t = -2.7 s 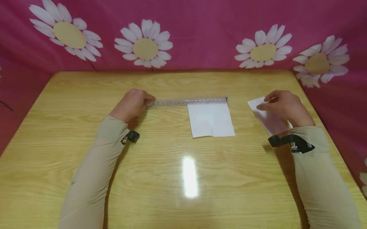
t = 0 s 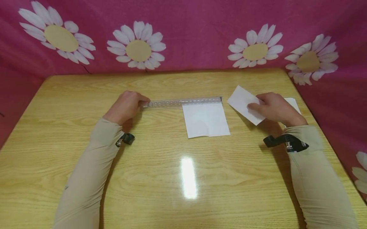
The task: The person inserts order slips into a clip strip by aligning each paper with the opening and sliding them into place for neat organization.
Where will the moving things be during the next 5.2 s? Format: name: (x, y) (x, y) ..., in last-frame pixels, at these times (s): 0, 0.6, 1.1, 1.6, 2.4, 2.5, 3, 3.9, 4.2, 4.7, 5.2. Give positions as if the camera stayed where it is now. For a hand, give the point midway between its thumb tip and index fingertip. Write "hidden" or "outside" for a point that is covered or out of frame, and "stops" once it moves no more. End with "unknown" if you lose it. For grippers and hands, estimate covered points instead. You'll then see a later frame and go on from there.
white paper order slip: (247, 105) (243, 100) (238, 99) (232, 98) (214, 97) (210, 97) (198, 100) (178, 107) (175, 109) (170, 113) (164, 117)
right hand: (248, 106) (245, 99) (241, 98) (235, 98) (217, 97) (213, 98) (201, 101) (183, 108) (180, 112) (175, 116) (170, 118)

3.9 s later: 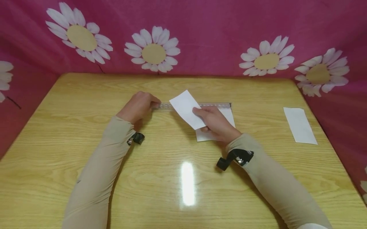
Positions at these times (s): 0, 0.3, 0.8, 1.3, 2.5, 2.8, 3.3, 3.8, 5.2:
white paper order slip: (189, 110) (186, 112) (181, 115) (175, 119) (162, 120) (160, 120) (159, 119) (158, 117) (155, 117)
right hand: (194, 112) (191, 115) (186, 119) (181, 120) (169, 122) (166, 122) (164, 119) (164, 117) (159, 115)

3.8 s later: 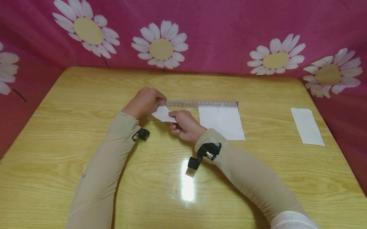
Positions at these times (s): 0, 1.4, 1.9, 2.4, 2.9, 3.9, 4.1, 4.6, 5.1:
white paper order slip: (164, 114) (161, 114) (162, 113) (164, 112) (166, 112) (171, 111) (173, 111) (176, 111) (180, 111)
right hand: (170, 115) (165, 112) (168, 112) (171, 112) (172, 112) (178, 112) (179, 112) (183, 112) (187, 113)

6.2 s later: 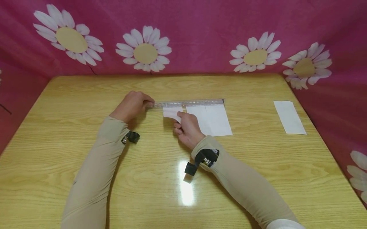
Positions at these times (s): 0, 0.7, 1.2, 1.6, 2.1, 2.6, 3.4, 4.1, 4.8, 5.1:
white paper order slip: (173, 113) (176, 113) (177, 113) (176, 113) (178, 114) (180, 116) (179, 122) stops
right hand: (180, 112) (183, 112) (184, 113) (184, 112) (187, 111) (196, 113) (231, 97) (251, 90) (263, 92) (266, 95)

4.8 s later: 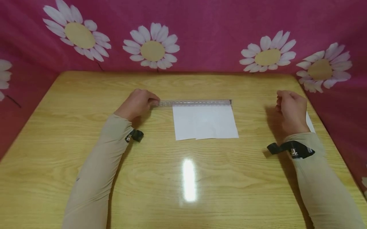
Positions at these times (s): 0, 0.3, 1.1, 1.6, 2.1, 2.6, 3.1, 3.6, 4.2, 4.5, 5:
white paper order slip: (309, 122) (309, 122) (309, 122) (309, 122) (301, 121) (301, 121) (300, 120) (293, 116) (286, 107) (281, 105) (279, 101)
right hand: (274, 94) (277, 97) (288, 103) (296, 110) (296, 123) (296, 123) (294, 121) (289, 112) (286, 107) (279, 103) (278, 99)

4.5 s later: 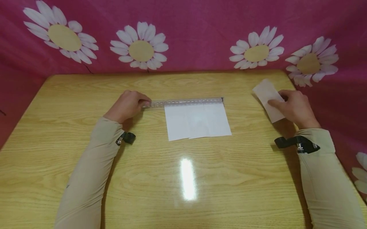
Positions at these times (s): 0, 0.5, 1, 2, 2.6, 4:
white paper order slip: (270, 101) (268, 97) (258, 99) (240, 101) (226, 102) (184, 110)
right hand: (270, 99) (269, 95) (261, 98) (242, 98) (228, 98) (188, 106)

